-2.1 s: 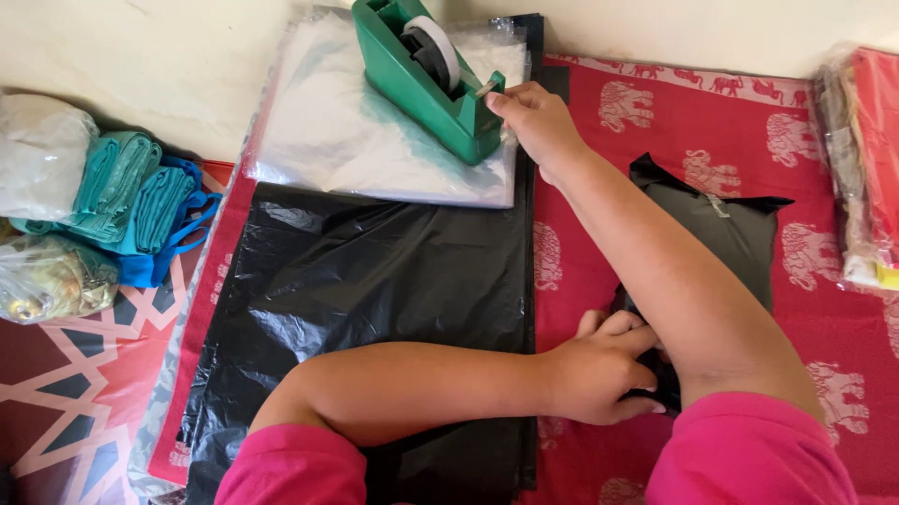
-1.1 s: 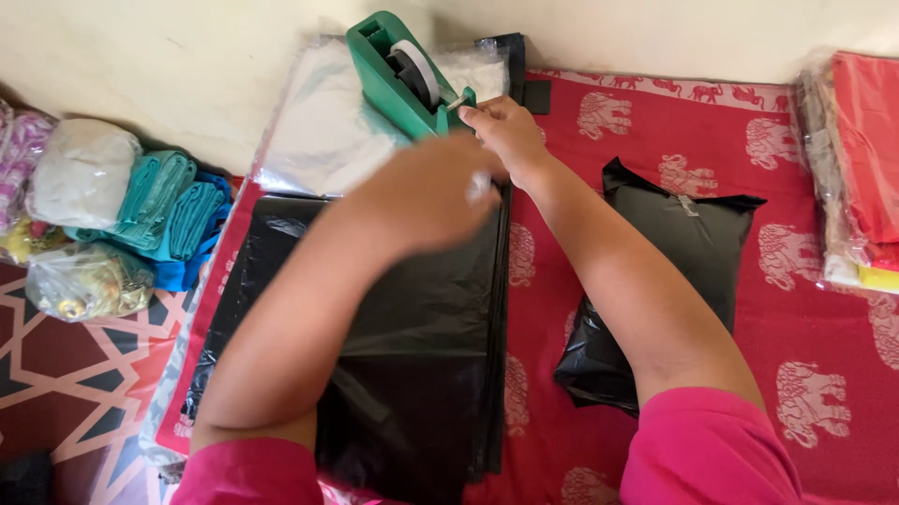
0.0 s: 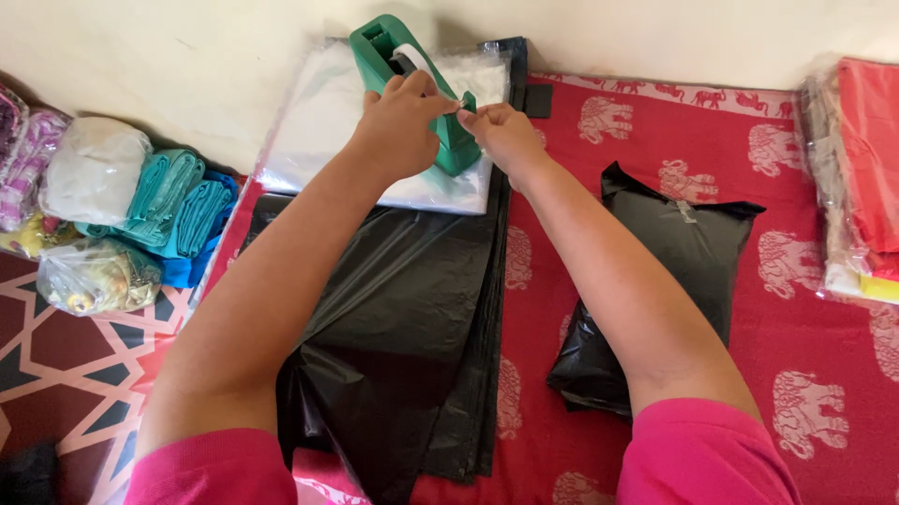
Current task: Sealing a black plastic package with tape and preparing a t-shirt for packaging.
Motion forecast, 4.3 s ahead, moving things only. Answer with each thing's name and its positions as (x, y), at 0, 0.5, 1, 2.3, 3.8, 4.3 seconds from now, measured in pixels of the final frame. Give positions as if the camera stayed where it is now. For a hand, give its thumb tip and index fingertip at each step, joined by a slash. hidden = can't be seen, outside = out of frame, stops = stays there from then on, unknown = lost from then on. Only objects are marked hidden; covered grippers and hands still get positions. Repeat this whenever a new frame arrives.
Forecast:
black plastic package: (669, 288) (669, 288) (669, 288) (631, 313) stops
strip of clear tape: (461, 107) (460, 111) hidden (651, 464) (651, 413) (678, 384)
left hand: (420, 137)/(453, 106) (422, 147)/(455, 117) (453, 157)/(477, 106) (564, 413)/(587, 397) (571, 414)/(558, 394) (571, 434)/(575, 393)
right hand: (463, 113)/(472, 127) (463, 125)/(482, 154) (661, 106)/(691, 75) (647, 453)/(658, 445) (636, 435)/(652, 399) (636, 434)/(656, 392)

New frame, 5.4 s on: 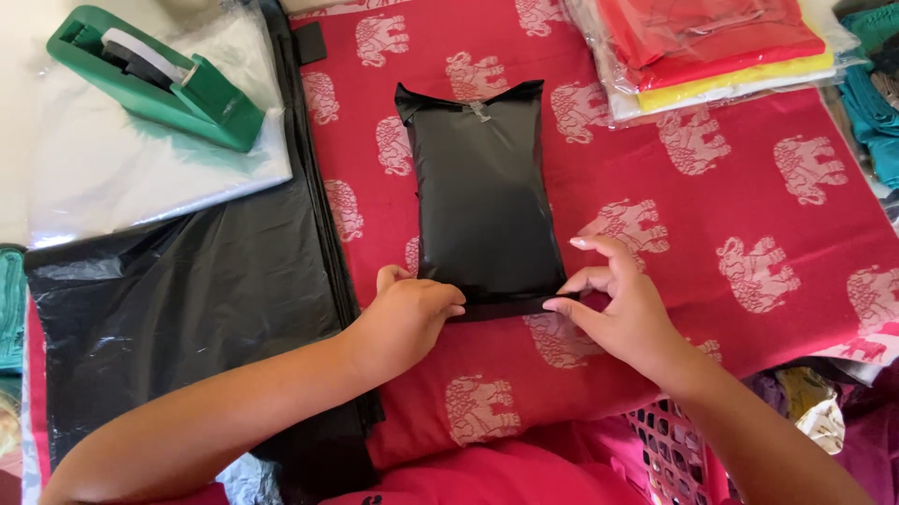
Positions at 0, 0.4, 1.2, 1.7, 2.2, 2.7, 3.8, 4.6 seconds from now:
black plastic package: (482, 201) (483, 204) (497, 199) (491, 200) (490, 199) (496, 202) (498, 202) (500, 216)
strip of clear tape: (590, 231) (590, 225) (590, 222) (592, 228) (595, 231) (594, 228) (606, 204) hidden
left hand: (454, 307)/(455, 310) (460, 308)/(450, 294) (437, 313)/(436, 301) (430, 306)/(409, 283) (429, 304)/(411, 281) (435, 300)/(415, 264) (456, 326)/(485, 301) (451, 331)/(461, 316)
right hand: (555, 308)/(573, 243) (556, 304)/(577, 238) (557, 305)/(572, 234) (556, 307)/(574, 245) (563, 307)/(578, 249) (561, 308)/(580, 245) (584, 275)/(588, 218) (547, 345)/(539, 330)

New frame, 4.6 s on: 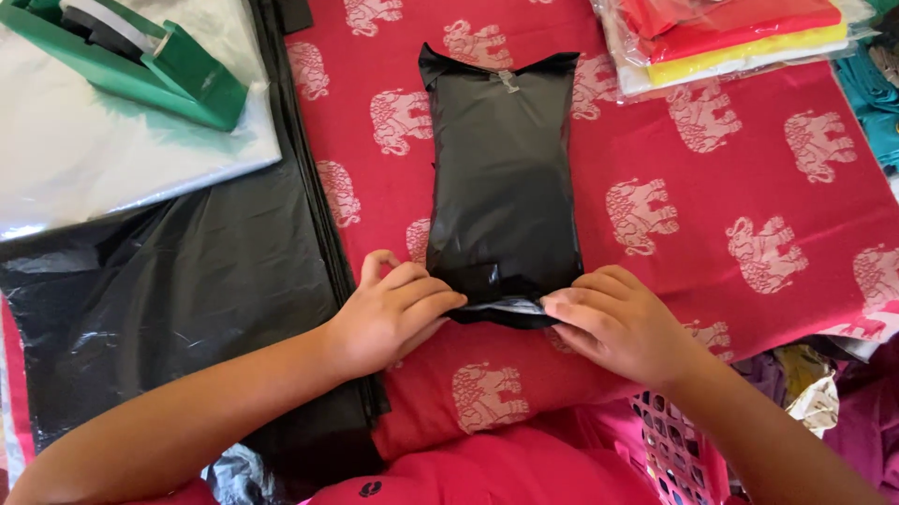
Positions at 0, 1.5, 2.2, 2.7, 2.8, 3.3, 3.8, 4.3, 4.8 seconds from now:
black plastic package: (501, 189) (502, 183) (503, 185) (467, 198) (464, 196) (469, 194) stops
strip of clear tape: hidden (549, 263) (545, 263) (531, 286) (537, 278) (564, 248) (569, 249) (549, 254) (526, 259)
left hand: (452, 310)/(462, 294) (447, 295)/(445, 289) (484, 306)/(474, 308) (449, 312)/(441, 324) (447, 313)/(444, 321) (448, 315)/(437, 301) (443, 322)/(439, 311) (438, 328)/(438, 314) (427, 317)/(422, 307)
right hand: (550, 323)/(542, 308) (532, 307)/(523, 269) (518, 309)/(515, 262) (536, 325)/(529, 297) (538, 317)/(532, 285) (531, 309)/(540, 255) (531, 313)/(541, 257) (487, 345)/(481, 313) (495, 310)/(495, 260)

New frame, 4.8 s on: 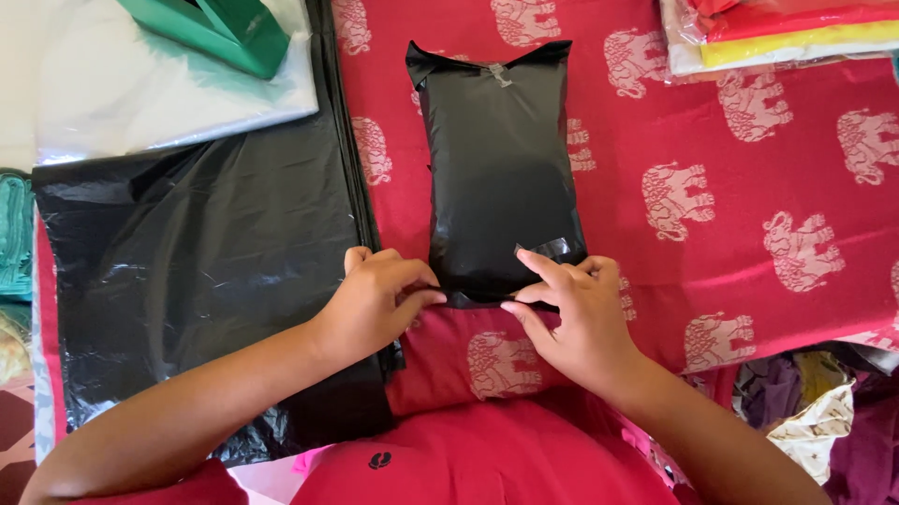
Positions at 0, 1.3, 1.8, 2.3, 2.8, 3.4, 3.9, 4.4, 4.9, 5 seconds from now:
strip of clear tape: (549, 250) (563, 231) (595, 243) (616, 216) (617, 208) (634, 204) (626, 204) (606, 217) (529, 281) (534, 277)
left hand: (440, 298)/(435, 287) (479, 307)/(510, 211) (475, 306)/(512, 197) (475, 302)/(514, 200) stops
right hand: (511, 298)/(516, 248) (517, 296)/(542, 236) (563, 316)/(566, 248) (567, 294)/(589, 226) (571, 289)/(591, 215) (607, 308)/(612, 211) (616, 299)/(613, 220) (610, 267)/(613, 259) (568, 366)/(527, 305) (564, 365)/(529, 298)

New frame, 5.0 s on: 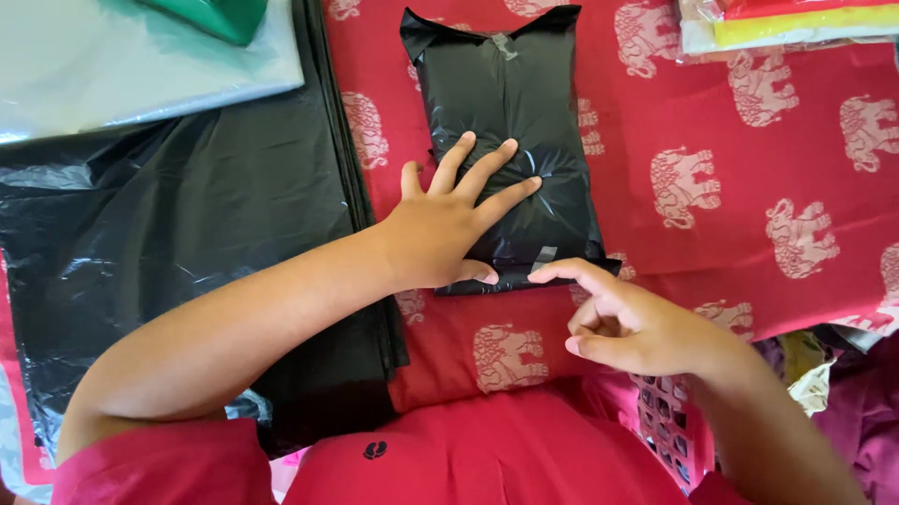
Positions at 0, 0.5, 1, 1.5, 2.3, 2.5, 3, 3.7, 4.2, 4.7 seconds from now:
left hand: (480, 282)/(530, 183) (483, 284)/(532, 185) (485, 285)/(533, 185) (484, 279)/(543, 190) (485, 283)/(541, 197) (486, 281)/(541, 197) (486, 279)/(543, 197) (482, 286)/(536, 225) (486, 283)/(523, 236) (482, 282)/(519, 237)
right hand: (572, 347)/(538, 280) (575, 340)/(532, 275) (580, 341)/(535, 278) (582, 344)/(536, 282) (590, 342)/(534, 272) (585, 343)/(532, 275) (584, 341)/(532, 276) (585, 335)/(531, 280) (577, 315)/(533, 283) (592, 318)/(530, 283)

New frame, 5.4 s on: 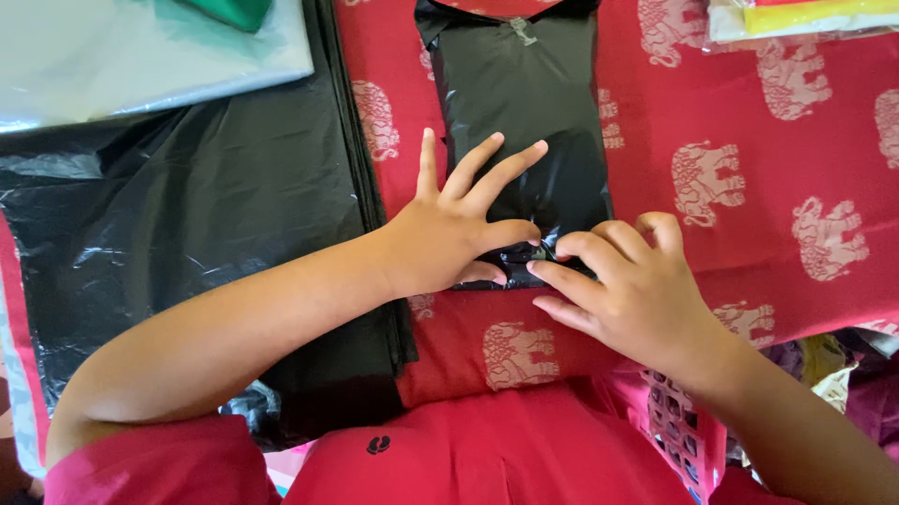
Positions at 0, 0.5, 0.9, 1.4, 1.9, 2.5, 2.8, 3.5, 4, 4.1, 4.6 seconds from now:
right hand: (546, 290)/(539, 259) (550, 269)/(551, 273) (557, 275)/(553, 266) (562, 272)/(555, 264) (553, 272)/(549, 265) (544, 286)/(531, 282) (541, 287)/(530, 282) (542, 278)/(542, 282) (540, 285)/(540, 280) (544, 290)/(539, 284) (533, 297)/(527, 285)

